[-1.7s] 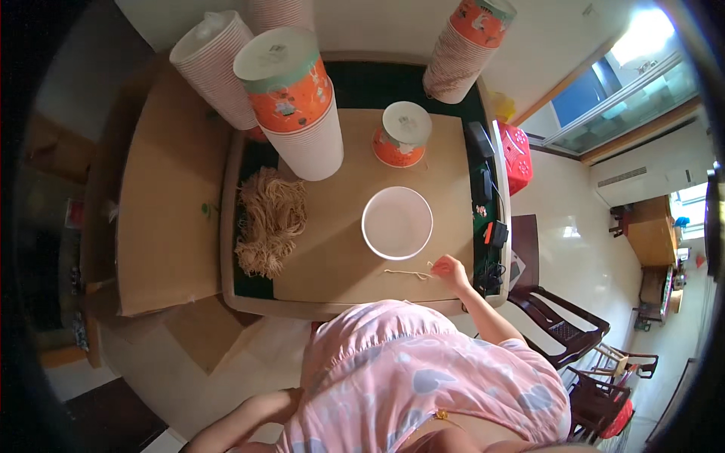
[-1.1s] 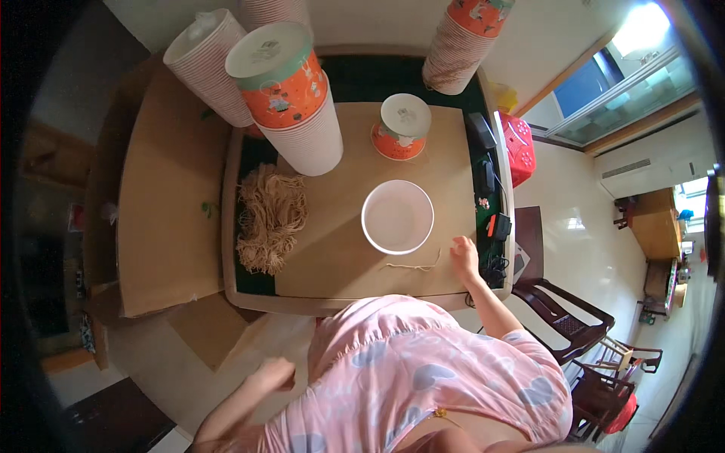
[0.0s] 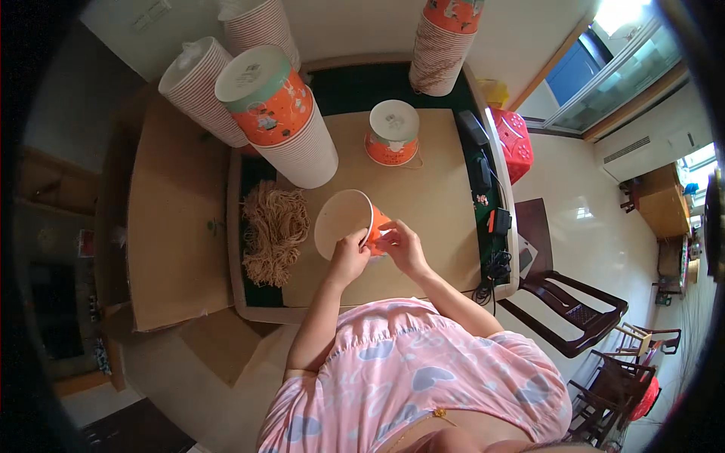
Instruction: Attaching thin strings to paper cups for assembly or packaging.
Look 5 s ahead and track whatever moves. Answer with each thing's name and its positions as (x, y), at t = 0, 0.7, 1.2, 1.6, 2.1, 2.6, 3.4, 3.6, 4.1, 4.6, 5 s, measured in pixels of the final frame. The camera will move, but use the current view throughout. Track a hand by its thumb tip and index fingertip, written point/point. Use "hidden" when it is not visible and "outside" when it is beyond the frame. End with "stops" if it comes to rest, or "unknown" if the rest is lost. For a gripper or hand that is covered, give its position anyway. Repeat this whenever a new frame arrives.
orange paper cup with white interior: (352, 225) (354, 222) (354, 224) (358, 226) (361, 235) (364, 236) (359, 238) (352, 237) (342, 229) (358, 227) (366, 227)
thin beige string: (382, 243) (381, 240) (383, 239) (395, 251) (401, 258) (399, 259) (412, 256) (411, 256) (377, 239) (398, 255) (405, 250)
left hand: (364, 246)/(369, 236) (370, 241)/(375, 229) (377, 242)/(380, 231) (381, 239)/(384, 233) (389, 236)/(389, 234) (392, 241)/(394, 231) (396, 243)/(390, 244) (385, 246)/(379, 229) (365, 243)/(368, 225) (387, 227)/(387, 226) (387, 229)/(388, 229)
right hand: (380, 242)/(382, 229) (381, 237)/(386, 228) (382, 236)/(390, 225) (391, 234)/(396, 227) (398, 236)/(398, 228) (407, 240)/(408, 226) (405, 243)/(406, 243) (402, 236)/(403, 234) (377, 236)/(379, 231) (396, 226)/(396, 222) (402, 229)/(396, 219)

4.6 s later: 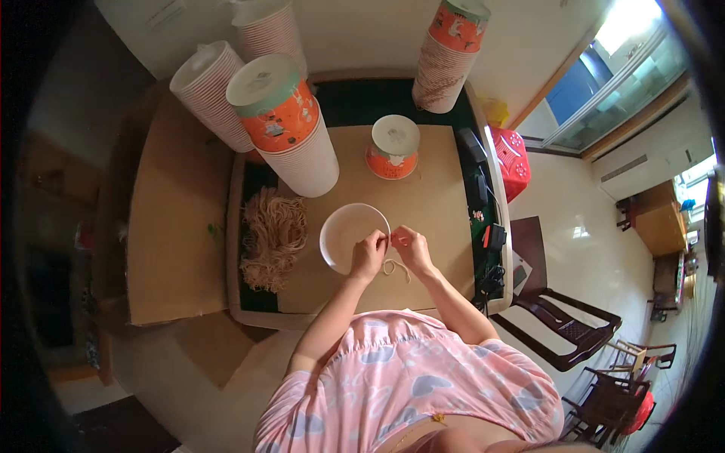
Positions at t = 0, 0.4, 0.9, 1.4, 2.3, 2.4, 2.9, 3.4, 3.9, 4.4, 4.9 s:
orange paper cup with white interior: (355, 238) (360, 239) (364, 240) (365, 243) (362, 243) (361, 244) (365, 247) (368, 252) (369, 254) stops
thin beige string: (393, 266) (400, 262) (397, 253) (385, 256) (385, 253) (385, 254) (375, 284) (394, 256) stops
left hand: (383, 239)/(383, 237) (383, 240)/(385, 241) (382, 240)/(384, 242) (381, 244)/(385, 245) (382, 237)/(387, 245) (385, 234)/(390, 242) (393, 247)/(395, 254) (388, 247)/(390, 253) (389, 251)/(387, 256) stops
right hand: (392, 238)/(392, 234) (398, 240)/(393, 230) (398, 254)/(400, 243) (384, 283)/(374, 274) (392, 251)/(390, 248) (393, 252)/(391, 248) (397, 253)/(396, 251) (399, 258)/(401, 256) stops

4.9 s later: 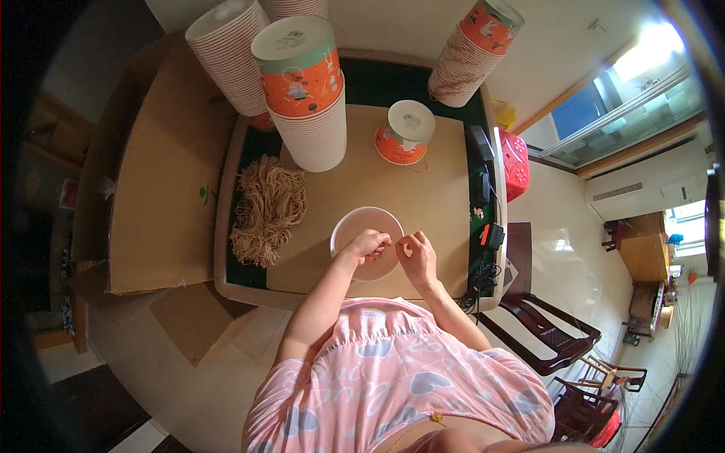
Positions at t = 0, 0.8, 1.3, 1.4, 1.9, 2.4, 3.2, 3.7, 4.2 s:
thin beige string: (394, 245) (403, 244) (401, 243) (400, 244) (397, 242) (397, 242) (380, 240) (388, 241) (379, 239)
right hand: (399, 247)/(400, 244) (404, 242)/(405, 244) (403, 246)/(401, 245) (403, 247)/(400, 244) (400, 244)/(399, 244) (398, 244)/(397, 244) (389, 245)/(387, 241) (393, 245)/(392, 243) (387, 244)/(386, 239)

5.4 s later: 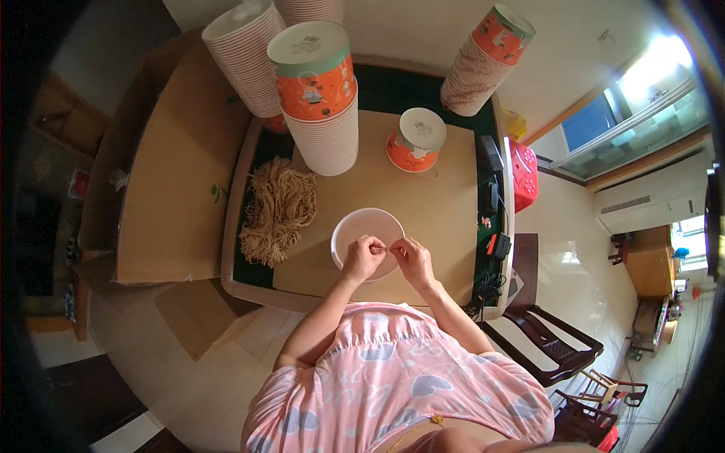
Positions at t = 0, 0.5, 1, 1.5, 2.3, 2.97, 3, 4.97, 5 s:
orange paper cup with white interior: (367, 243) (367, 243) (375, 244) (362, 239) (365, 242) (395, 224) (395, 222) (380, 218) (380, 218)
thin beige string: (387, 249) (386, 246) (376, 244) (386, 249) (404, 261) (385, 210) (385, 212) (403, 272) (404, 268)
left hand: (383, 248)/(381, 246) (382, 246)/(382, 244) (356, 225)/(357, 227) (381, 253)/(378, 252) (411, 282)/(409, 282) (372, 242)/(383, 230) (368, 240)/(379, 228) (403, 280)/(400, 272) (402, 278)/(399, 266)
right hand: (394, 250)/(396, 248) (392, 249)/(392, 246) (400, 249)/(401, 247) (394, 252)/(394, 248) (401, 254)/(401, 251) (414, 197)/(414, 194) (413, 193)/(413, 189) (424, 250)/(414, 254) (425, 249)/(416, 253)

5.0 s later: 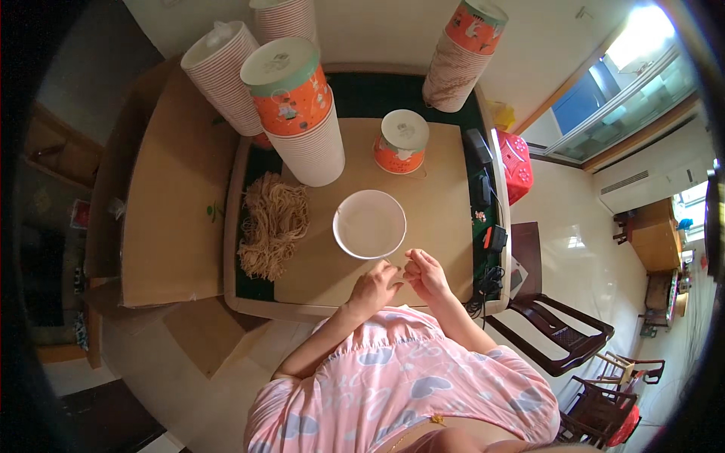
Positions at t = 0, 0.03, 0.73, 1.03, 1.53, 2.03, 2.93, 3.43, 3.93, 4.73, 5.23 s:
orange paper cup with white interior: (369, 224) (369, 224) (369, 224) (369, 224) (368, 224) (355, 222) (378, 242) stops
thin beige string: (398, 274) (398, 270) (362, 235) (361, 236) (366, 240) (348, 236) (366, 254) (398, 252) (401, 247) (403, 251) (400, 257)
left hand: (398, 282)/(395, 274) (397, 280)/(393, 269) (391, 256)/(391, 266) (394, 254)/(389, 260) (394, 247)/(393, 239) (377, 242)/(380, 234) (400, 248)/(399, 249) (397, 247)/(398, 249) (398, 252)/(398, 247) (401, 245)/(399, 246) (404, 250)/(405, 256)
right hand: (416, 251)/(407, 256) (417, 250)/(408, 255) (397, 262)/(398, 262) (400, 258)/(400, 261) (406, 246)/(406, 247) (387, 239)/(389, 235) (417, 250)/(417, 246) (408, 255)/(403, 239) (407, 253)/(403, 235) (407, 255)/(407, 251) (403, 258)/(404, 256)

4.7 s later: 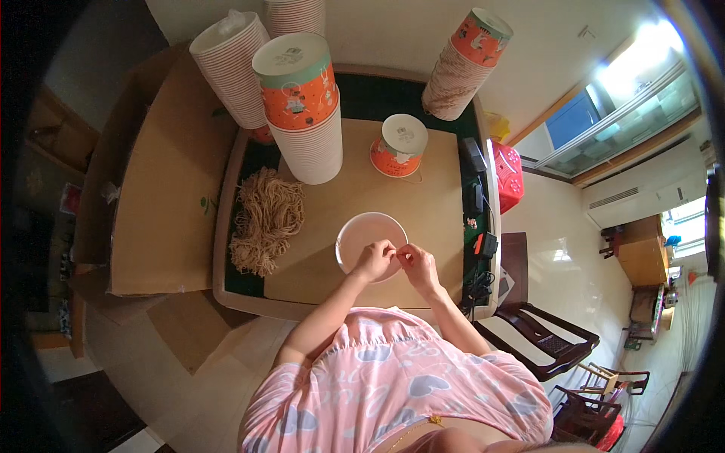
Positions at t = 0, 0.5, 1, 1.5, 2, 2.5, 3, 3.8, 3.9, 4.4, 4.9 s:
orange paper cup with white interior: (372, 247) (372, 248) (365, 254) (372, 263) (361, 261) (360, 260) stops
thin beige string: (397, 253) (393, 259) (400, 254) (399, 253) (397, 257) (393, 255) (393, 254) (386, 252) (385, 253) (386, 253) (381, 255)
left hand: (394, 247)/(392, 248) (396, 252)/(397, 258) (397, 254)/(398, 254) (395, 252)/(395, 251) (393, 259)/(392, 256) (391, 256)/(388, 254) (389, 254)/(387, 252) (382, 253)/(383, 252) (380, 252)/(381, 251) (382, 251)/(382, 249) (376, 258)/(374, 256)

